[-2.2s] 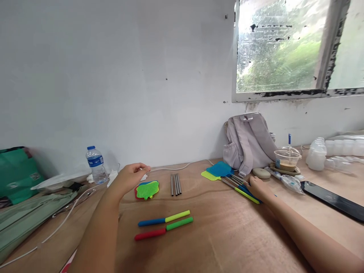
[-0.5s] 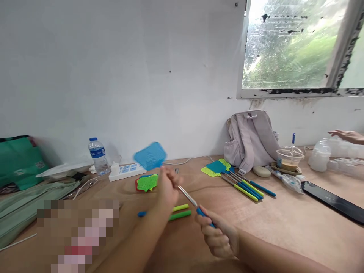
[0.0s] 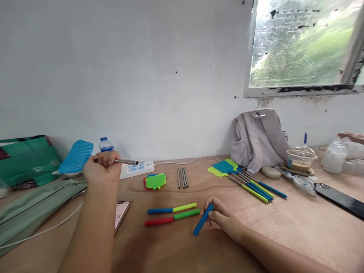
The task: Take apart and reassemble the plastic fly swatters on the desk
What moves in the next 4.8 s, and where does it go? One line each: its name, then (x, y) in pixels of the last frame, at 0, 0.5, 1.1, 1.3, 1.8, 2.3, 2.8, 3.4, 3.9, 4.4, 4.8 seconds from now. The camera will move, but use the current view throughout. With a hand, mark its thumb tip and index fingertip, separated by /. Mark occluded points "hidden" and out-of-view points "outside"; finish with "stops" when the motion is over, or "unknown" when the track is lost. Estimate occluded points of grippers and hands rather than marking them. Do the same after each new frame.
blue fly swatter head: (76, 157) (93, 155) (122, 132) (147, 124) (193, 133) (207, 143) (205, 152) (210, 151) (176, 177) (158, 178) (163, 176)
blue swatter handle grip: (203, 219) (191, 220) (187, 216) stops
metal swatter rod: (118, 161) (122, 161) (144, 170) (149, 175) (180, 186) (180, 193) (179, 199) (184, 192) (123, 162) (107, 162) (160, 170)
left hand: (96, 154)/(95, 160) (109, 154)/(103, 161) (134, 145)/(132, 151) (153, 146)/(154, 152) (191, 160)/(189, 164) (198, 164)/(194, 173) (197, 170)/(193, 176) (181, 162)/(177, 173) (97, 147)/(96, 155) (71, 152)/(75, 159) (140, 154)/(143, 162)
right hand: (208, 215)/(208, 209) (205, 225)/(198, 222) (198, 220)/(192, 216) (194, 213)/(191, 208) (187, 153)/(189, 147) (209, 140)/(191, 146) (206, 150)/(192, 153) (208, 155)/(203, 156) (177, 185)/(180, 184) (164, 182)/(169, 177) (184, 189)/(180, 179)

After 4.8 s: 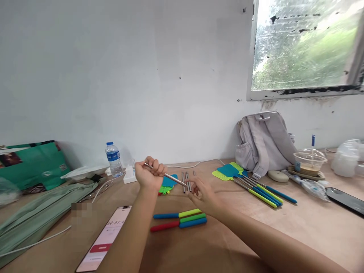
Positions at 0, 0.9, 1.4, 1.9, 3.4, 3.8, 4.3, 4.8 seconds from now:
blue fly swatter head: (169, 180) (169, 180) (161, 182) (166, 181) (160, 184) stops
metal swatter rod: (167, 175) (208, 179) (203, 180) (194, 182) stops
red swatter handle grip: (165, 226) (165, 226) (165, 226) (165, 226) (173, 219) stops
left hand: (147, 158)/(149, 167) (171, 192)/(173, 185) (162, 192)/(162, 189) (168, 184)/(169, 180) (168, 221)/(176, 216) (168, 222)/(178, 216) (169, 221)/(178, 216) (169, 222)/(179, 214)
right hand: (190, 194)/(186, 184) (212, 186)/(210, 186) (210, 193)/(205, 186) (209, 194)/(202, 187) (203, 222)/(196, 217) (203, 222)/(194, 218) (202, 223)/(195, 218) (204, 223)/(198, 210)

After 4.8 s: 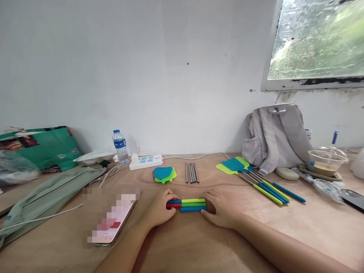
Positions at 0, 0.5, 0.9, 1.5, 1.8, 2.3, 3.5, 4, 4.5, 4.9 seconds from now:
left hand: (171, 208)/(181, 201) (172, 207)/(181, 202) (173, 206)/(181, 201) (173, 206)/(181, 201) (173, 206)/(181, 201) (172, 205)/(181, 200) (164, 193)/(170, 188) (160, 193)/(166, 187) (161, 191)/(165, 187) (160, 190)/(164, 189)
right hand: (205, 212)/(199, 199) (206, 211)/(199, 202) (205, 209)/(198, 201) (207, 208)/(199, 202) (205, 208)/(199, 203) (206, 210)/(198, 201) (206, 191)/(200, 186) (215, 192)/(211, 181) (261, 179)/(259, 177) (268, 181)/(267, 181)

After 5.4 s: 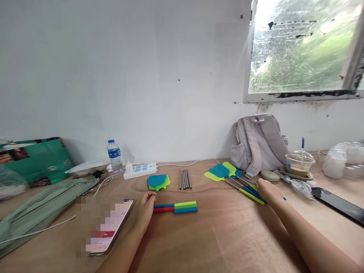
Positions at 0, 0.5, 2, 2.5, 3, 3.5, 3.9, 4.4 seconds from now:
blue fly swatter head: (220, 170) (237, 142) (157, 176) (120, 178) (167, 166) (168, 179) stops
blue swatter handle grip: hidden (268, 178) (198, 223) (201, 225) (171, 223) (162, 216) stops
metal swatter rod: hidden (252, 161) (178, 202) (149, 197) (151, 193) (151, 200) (152, 198) (153, 197)
left hand: (153, 197)/(155, 195) (157, 197)/(159, 194) (168, 182)/(172, 195) (136, 180)/(139, 192) (158, 189)/(155, 196) (147, 214)/(151, 206) (146, 219)/(150, 208) unknown
right hand: (256, 183)/(257, 188) (256, 172)/(255, 168) (184, 203)/(185, 216) (190, 205)/(190, 216) (178, 226)/(175, 225) (165, 221)/(163, 215) (197, 216)/(191, 213) (199, 214)/(193, 210)

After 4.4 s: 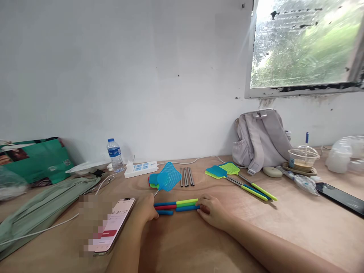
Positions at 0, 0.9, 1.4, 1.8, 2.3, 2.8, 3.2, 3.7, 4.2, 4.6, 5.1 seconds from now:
blue fly swatter head: (169, 177) (172, 175) (173, 175) (179, 172) (208, 182) (220, 179) (217, 178) (214, 180) (210, 181) (209, 183) (219, 174)
metal swatter rod: (155, 196) (157, 195) (158, 194) (156, 193) (185, 233) (213, 230) (217, 230) (219, 226) (216, 223) (213, 224) (217, 229)
right hand: (201, 212)/(196, 208) (200, 211)/(195, 210) (201, 214)/(195, 210) (200, 212)/(194, 211) (206, 203)/(204, 204) (217, 182)/(219, 193) stops

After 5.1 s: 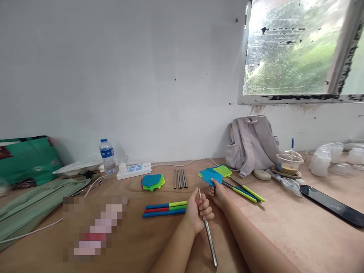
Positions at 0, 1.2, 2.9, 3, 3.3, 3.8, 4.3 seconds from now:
blue fly swatter head: (212, 176) (188, 178) (153, 179) (154, 179) (149, 180) stops
metal swatter rod: (208, 229) (200, 215) (188, 179) stops
left hand: (200, 189)/(201, 204) (189, 180)/(187, 187) (153, 180)/(145, 179) (155, 181)/(148, 178) (169, 193)/(168, 193) (172, 200)/(172, 201) (171, 201)/(172, 203)
right hand: (210, 176)/(214, 186) (191, 196)/(194, 196) (190, 190)/(188, 181) (193, 188)/(190, 182) (195, 195)/(190, 192) (192, 195)/(187, 190) (191, 193)/(186, 184)

